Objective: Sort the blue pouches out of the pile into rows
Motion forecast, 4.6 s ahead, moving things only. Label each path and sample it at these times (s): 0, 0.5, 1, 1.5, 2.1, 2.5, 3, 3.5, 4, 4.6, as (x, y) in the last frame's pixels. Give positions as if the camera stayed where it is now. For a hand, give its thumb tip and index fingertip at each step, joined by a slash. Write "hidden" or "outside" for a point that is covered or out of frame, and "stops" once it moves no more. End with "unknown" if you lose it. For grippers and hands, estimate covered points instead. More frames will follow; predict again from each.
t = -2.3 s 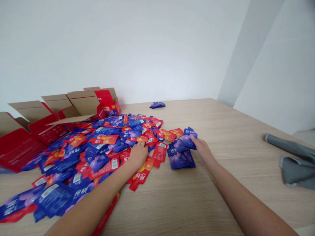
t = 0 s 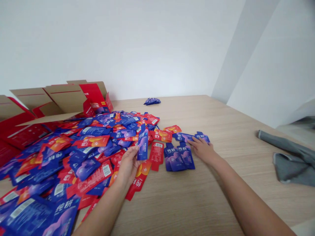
blue pouch: (143, 144) (146, 147) (163, 151) (163, 154) (185, 142) (191, 144) (196, 144) (196, 144) (196, 144) hidden
blue pouch: hidden hidden (126, 135) (126, 135) (126, 135) (129, 134) (151, 143) (175, 146) (177, 148) (195, 143)
left hand: (140, 148)/(139, 148) (144, 149)/(142, 151) (168, 159)/(163, 154) (173, 170)/(166, 159) (151, 152)/(148, 148) (126, 138)/(126, 130) (139, 144)/(149, 137) (169, 153)/(169, 155) (179, 156)/(171, 173) (135, 131)/(133, 127)
right hand: (193, 145)/(187, 141) (172, 166)/(167, 153) (165, 161)/(170, 164) (165, 164)/(168, 162) (187, 140)/(186, 146) (194, 139)/(196, 143) (177, 146)/(172, 149) (175, 148)/(176, 155) (180, 142)/(182, 153) (201, 138)/(202, 137)

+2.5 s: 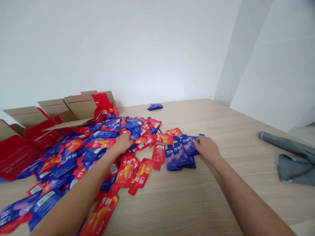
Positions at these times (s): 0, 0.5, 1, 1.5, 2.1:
blue pouch: (133, 136) (152, 143) (172, 145) (173, 146) (194, 145)
left hand: (131, 140)/(131, 133) (142, 145)/(150, 138) (168, 152)/(169, 155) (177, 155)/(170, 171) (139, 134)/(137, 130)
right hand: (194, 141)/(196, 144) (175, 146)/(172, 150) (174, 148)/(176, 154) (179, 143)/(181, 153) (201, 139)/(202, 139)

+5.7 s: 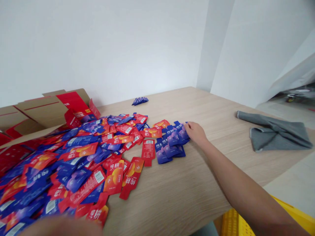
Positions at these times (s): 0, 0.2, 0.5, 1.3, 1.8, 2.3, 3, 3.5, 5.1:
bunch of blue pouches: (171, 144) (171, 144) (172, 141) (171, 143) (170, 143) (168, 142) (164, 142) (164, 134) (160, 144)
right hand: (185, 123)/(185, 129) (185, 125)/(186, 124) (183, 128)/(187, 123) (177, 131)/(183, 125) (170, 138)/(176, 128) (169, 138)/(173, 128) (167, 138)/(169, 130) (171, 137)/(175, 121) (159, 153)/(161, 137)

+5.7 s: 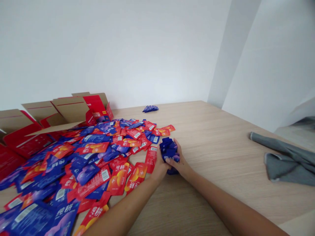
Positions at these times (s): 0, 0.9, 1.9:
right hand: (165, 159)/(174, 139) (166, 159)/(170, 143) (173, 163)/(172, 142)

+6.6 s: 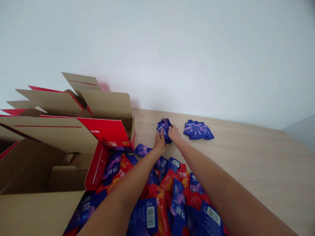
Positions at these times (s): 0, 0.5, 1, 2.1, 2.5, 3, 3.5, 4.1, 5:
left hand: (166, 145)/(162, 131) (168, 144)/(161, 127) (164, 139)/(158, 123) (164, 137)/(156, 125) (163, 136)/(156, 125) (160, 136)/(156, 126) (159, 138)/(156, 126) stops

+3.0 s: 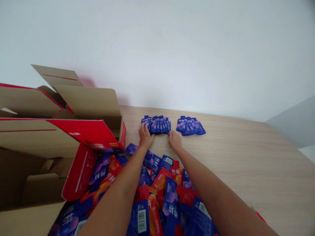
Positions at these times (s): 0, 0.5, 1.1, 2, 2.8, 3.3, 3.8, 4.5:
left hand: (153, 134)/(148, 124) (151, 136)/(148, 124) (150, 136)/(148, 124) (150, 136)/(148, 124) (147, 135)/(145, 123) (148, 144)/(145, 130) (168, 150)/(165, 140) (187, 127)/(176, 122)
right hand: (171, 132)/(169, 135) (176, 135)/(175, 128) (179, 138)/(179, 129) (180, 139)/(179, 130) (181, 145)/(179, 138) (180, 150)/(175, 144) (224, 166)/(221, 157) (222, 166)/(219, 156)

